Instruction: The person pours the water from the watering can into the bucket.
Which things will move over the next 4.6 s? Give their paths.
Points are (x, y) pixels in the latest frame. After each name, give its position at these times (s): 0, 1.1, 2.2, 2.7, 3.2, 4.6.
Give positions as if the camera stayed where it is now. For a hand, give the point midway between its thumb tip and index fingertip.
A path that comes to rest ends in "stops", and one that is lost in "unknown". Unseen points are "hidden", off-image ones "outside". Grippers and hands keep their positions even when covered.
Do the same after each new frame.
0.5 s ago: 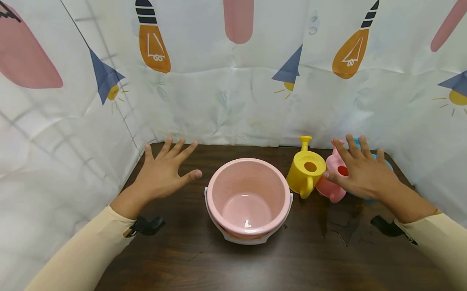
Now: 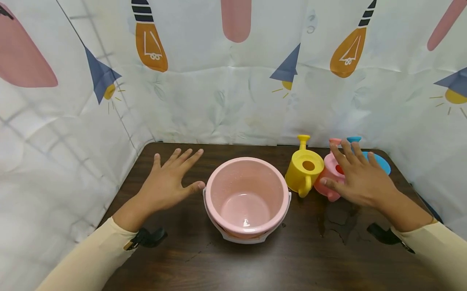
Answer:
left hand: (195, 168) (208, 187) (209, 191) stops
right hand: (323, 161) (322, 176) (313, 185) (307, 187) (301, 190) (307, 190)

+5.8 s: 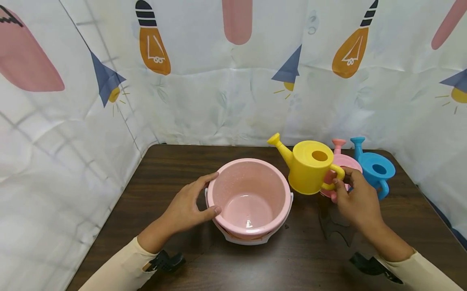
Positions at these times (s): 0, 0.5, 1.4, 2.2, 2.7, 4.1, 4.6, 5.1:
yellow watering can: (309, 167) (316, 164) (315, 166) (307, 164) (301, 165) (294, 164) stops
right hand: (334, 176) (347, 167) (347, 159) (332, 152) (327, 150) (316, 147) stops

